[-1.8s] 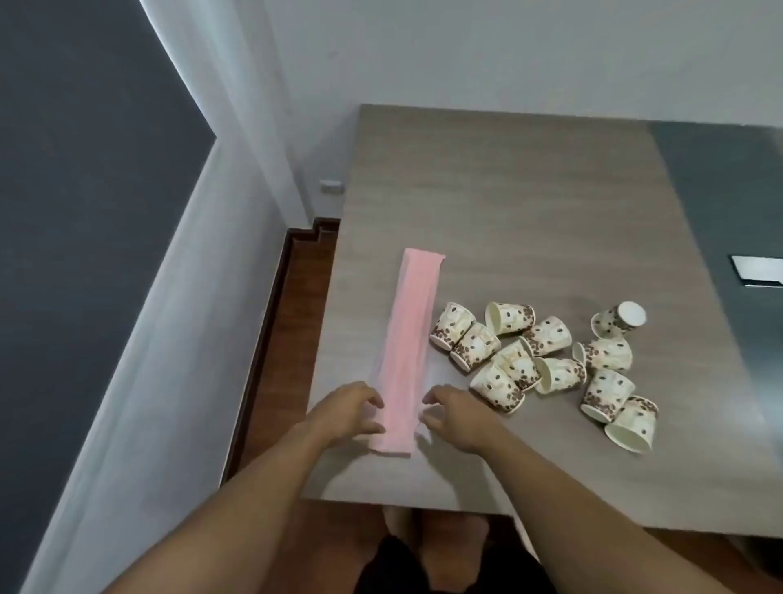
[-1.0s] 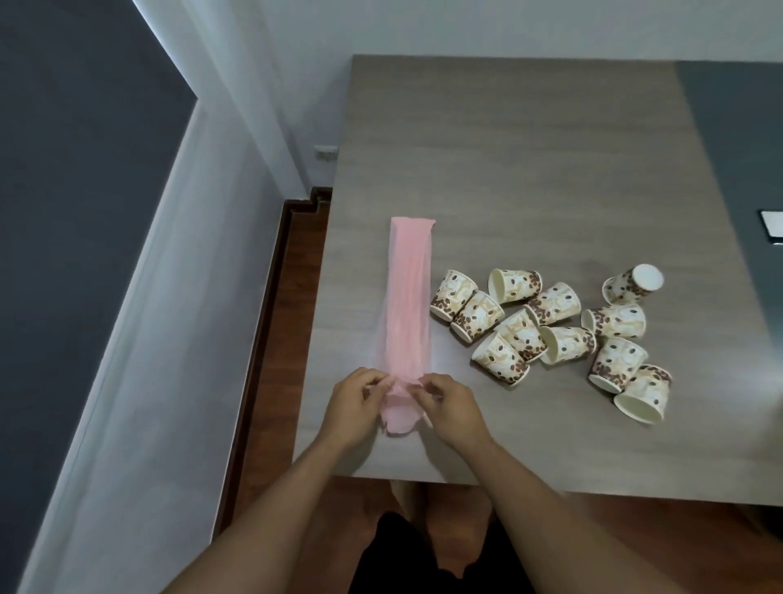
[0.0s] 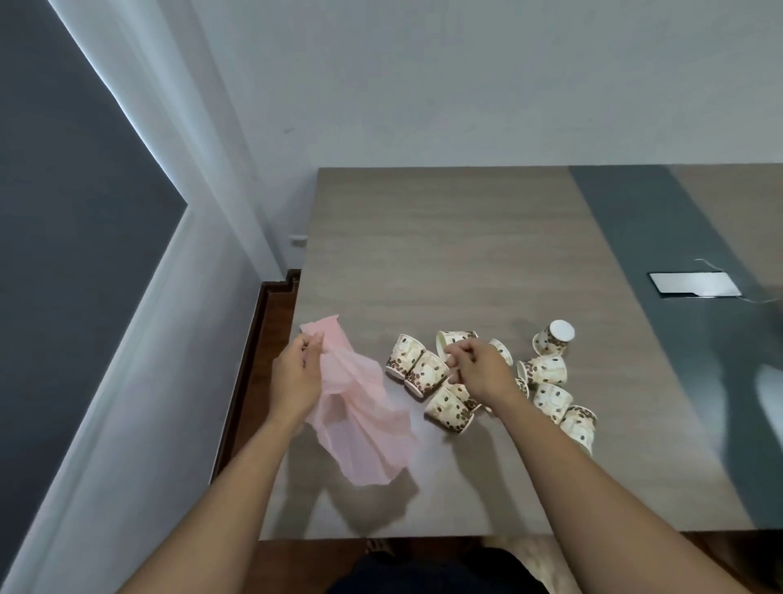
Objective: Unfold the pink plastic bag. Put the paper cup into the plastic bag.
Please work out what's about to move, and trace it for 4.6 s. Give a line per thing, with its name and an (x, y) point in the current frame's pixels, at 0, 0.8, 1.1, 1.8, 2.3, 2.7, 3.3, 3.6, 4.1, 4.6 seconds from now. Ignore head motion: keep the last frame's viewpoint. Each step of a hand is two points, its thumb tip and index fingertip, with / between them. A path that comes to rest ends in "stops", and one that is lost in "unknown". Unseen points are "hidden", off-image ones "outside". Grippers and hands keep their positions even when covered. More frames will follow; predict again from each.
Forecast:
pink plastic bag: (358, 410) (392, 442) (394, 440) (378, 442) (384, 402) (420, 402) (397, 430) (399, 431) (413, 425) (417, 422)
patterned paper cup: (449, 410) (449, 410) (449, 410) (450, 440) (415, 405) (406, 438) (391, 440) (383, 441) (393, 437) hidden
patterned paper cup: (519, 389) (519, 389) (519, 389) (519, 389) (519, 389) (519, 389) (512, 403) (510, 403) (482, 387) (400, 445)
left hand: (316, 337)/(320, 360) (390, 394)/(368, 374) (344, 391)/(353, 416) (326, 390)/(344, 409) (353, 363)/(369, 367) (381, 357)/(395, 369) (375, 396)/(381, 406) (357, 396)/(362, 399) (376, 382)/(392, 390) (381, 379)/(392, 414)
right hand: (450, 351)/(445, 358) (429, 380)/(430, 393) (440, 384)/(455, 410) (441, 452)/(444, 426) (417, 391)/(418, 380) (392, 447)/(394, 423) (513, 432)/(502, 389) (518, 429)/(495, 389) (479, 385)/(493, 373) (400, 444)/(394, 446)

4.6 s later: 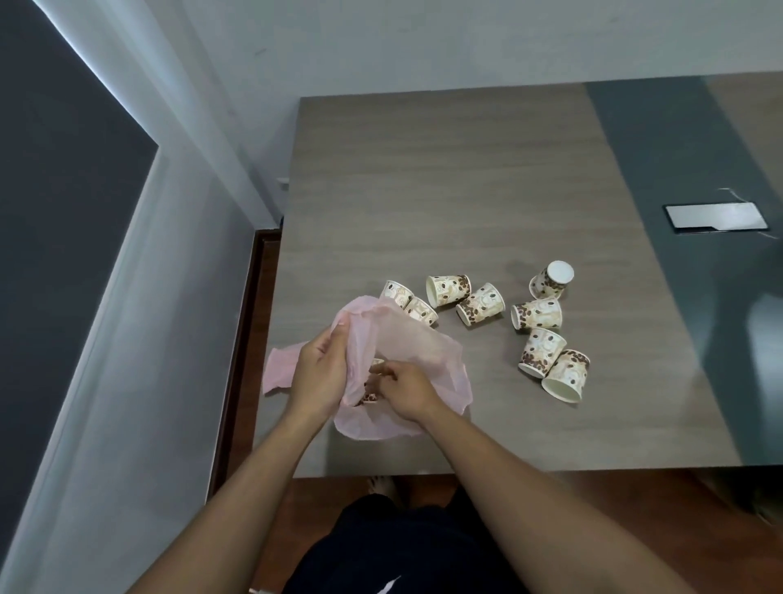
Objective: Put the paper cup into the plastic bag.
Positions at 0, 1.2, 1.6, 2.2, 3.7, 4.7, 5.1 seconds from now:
pink plastic bag: (385, 361) (493, 380) (497, 366) (498, 379) (510, 391) (503, 379) (498, 379)
patterned paper cup: (566, 375) (573, 371) (533, 372) (461, 403) hidden hidden hidden
patterned paper cup: (541, 353) (541, 353) (541, 353) (541, 353) (523, 354) (516, 396) (522, 391)
left hand: (342, 318)/(357, 354) (436, 329)/(456, 351) (459, 330)/(483, 344) (456, 348)/(435, 376) (448, 346)/(471, 356) (458, 337)/(481, 354) (456, 334)/(482, 349)
right hand: (373, 382)/(368, 383) (568, 366)/(570, 388) (561, 392)/(530, 374) (468, 428)/(465, 412) (551, 323)/(548, 353) (575, 307)/(575, 315) (579, 308)/(570, 318)

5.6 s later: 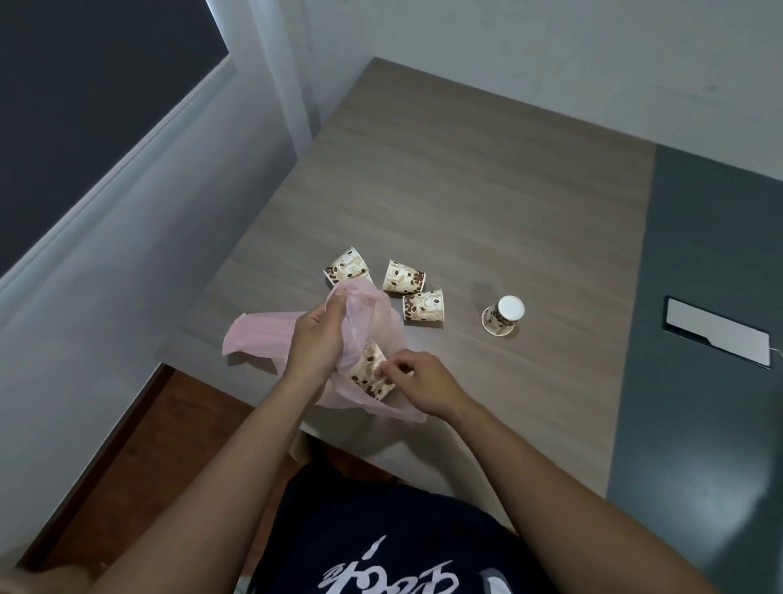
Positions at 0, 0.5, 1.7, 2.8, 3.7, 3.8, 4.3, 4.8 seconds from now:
pink plastic bag: (345, 347) (347, 354) (269, 292) (228, 282) (234, 278) (229, 273) (230, 264) (222, 279)
patterned paper cup: (503, 315) (511, 307) (319, 326) (281, 301) (294, 289) (285, 288) (276, 285) (274, 294)
patterned paper cup: (381, 315) (381, 315) (381, 315) (368, 317) (249, 281) (228, 276) hidden hidden
left hand: (340, 288)/(352, 314) (326, 294)/(345, 317) (251, 221)/(280, 240) (194, 211)/(214, 241) (219, 214)/(236, 230) (216, 205)/(232, 222) (201, 203)/(211, 214) (178, 236)/(195, 255)
right hand: (382, 364)/(377, 376) (471, 296)/(472, 300) (267, 322)/(290, 314) (354, 326)/(379, 308) (223, 294)/(242, 304) (227, 303)/(241, 316) (323, 244)/(327, 254) (344, 292)/(344, 292)

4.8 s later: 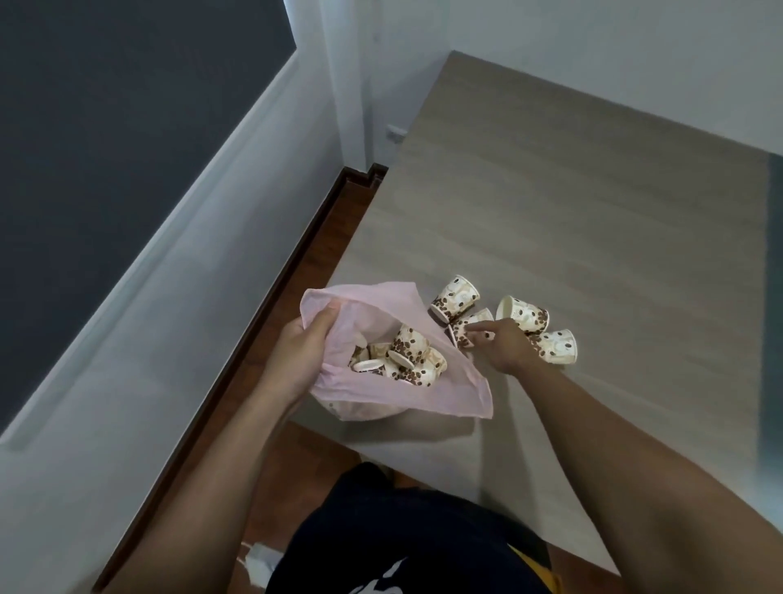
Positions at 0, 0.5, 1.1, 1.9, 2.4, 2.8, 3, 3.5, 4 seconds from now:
pink plastic bag: (385, 353) (388, 347) (394, 327) (390, 352) (391, 352) (393, 343) (403, 328) (411, 334) (432, 335)
patterned paper cup: (471, 328) (473, 302) (417, 331) hidden hidden hidden hidden hidden hidden
patterned paper cup: (454, 299) (454, 299) (454, 299) (474, 329) (470, 323) (418, 354) (408, 338) (419, 360) hidden
left hand: (335, 303)/(351, 323) (357, 279)/(369, 309) (403, 258)/(410, 272) (401, 324)/(372, 343) (375, 300)/(368, 341) (389, 280)/(398, 302) (379, 268)/(397, 272) (358, 266)/(365, 283) (367, 250)/(374, 273)
right hand: (470, 338)/(466, 336) (516, 288)/(495, 309) (395, 365)/(391, 359) (481, 347)/(480, 343) (506, 321)/(495, 340) (428, 359)/(426, 364) (454, 334)/(484, 311) (480, 302)/(475, 326) (517, 313)/(505, 321)

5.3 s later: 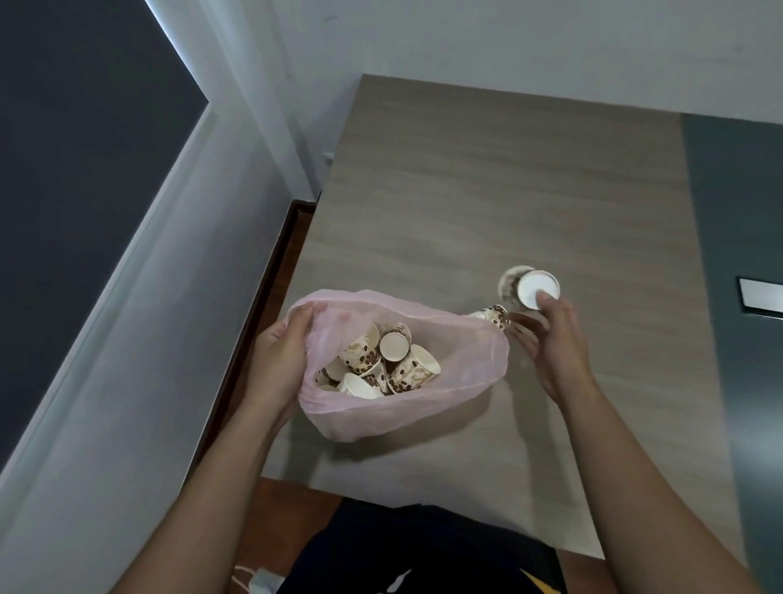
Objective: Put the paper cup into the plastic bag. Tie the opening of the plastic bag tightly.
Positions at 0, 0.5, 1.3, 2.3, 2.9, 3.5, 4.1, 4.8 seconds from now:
pink plastic bag: (391, 365) (384, 361) (387, 362) (394, 364) (376, 368) (414, 317) (437, 311) (458, 305)
patterned paper cup: (529, 288) (402, 371) (404, 375) (411, 380) (386, 412) hidden hidden hidden
patterned paper cup: (492, 318) (492, 318) (477, 325) (506, 288) (371, 366) hidden hidden hidden
left hand: (316, 308)/(332, 314) (309, 303)/(332, 313) (308, 311)/(333, 324) (316, 301)/(340, 314) (305, 283)/(339, 298) (320, 255)/(339, 235) (328, 221)/(340, 248) (332, 227)/(363, 228)
right hand: (534, 298)/(529, 295) (396, 404)/(409, 340) (488, 334)/(477, 312) (502, 286)/(502, 307) (385, 340)/(384, 348) (543, 280)/(559, 303) (589, 309)/(611, 308) (640, 254)/(623, 250)

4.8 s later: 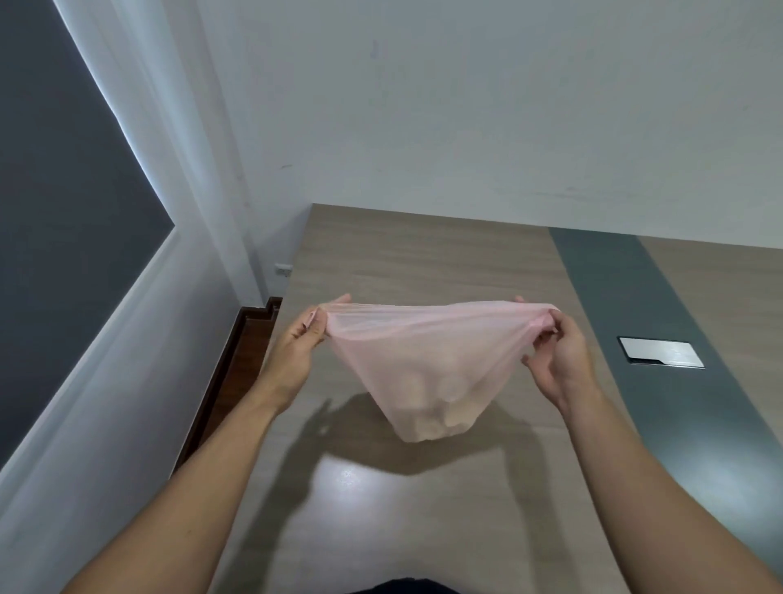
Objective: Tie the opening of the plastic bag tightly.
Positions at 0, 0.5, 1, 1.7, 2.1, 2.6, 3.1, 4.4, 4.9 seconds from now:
pink plastic bag: (428, 365) (420, 400) (413, 425) (425, 419) (424, 388) (413, 426) (406, 403) (404, 448) (414, 439)
left hand: (326, 312)/(349, 312) (415, 340)/(415, 320) (445, 402)/(420, 398) (438, 378)/(438, 363) (346, 324)/(380, 327) (398, 363)/(409, 344) (375, 311)/(388, 345) (390, 345)/(408, 370) (399, 364)/(417, 373)
right hand: (543, 315)/(532, 313) (496, 299)/(509, 317) (425, 335)/(429, 358) (463, 317)/(437, 339) (491, 309)/(472, 330) (481, 321)/(463, 340) (445, 336)/(418, 365) (396, 391)/(397, 360) (438, 370)/(449, 392)

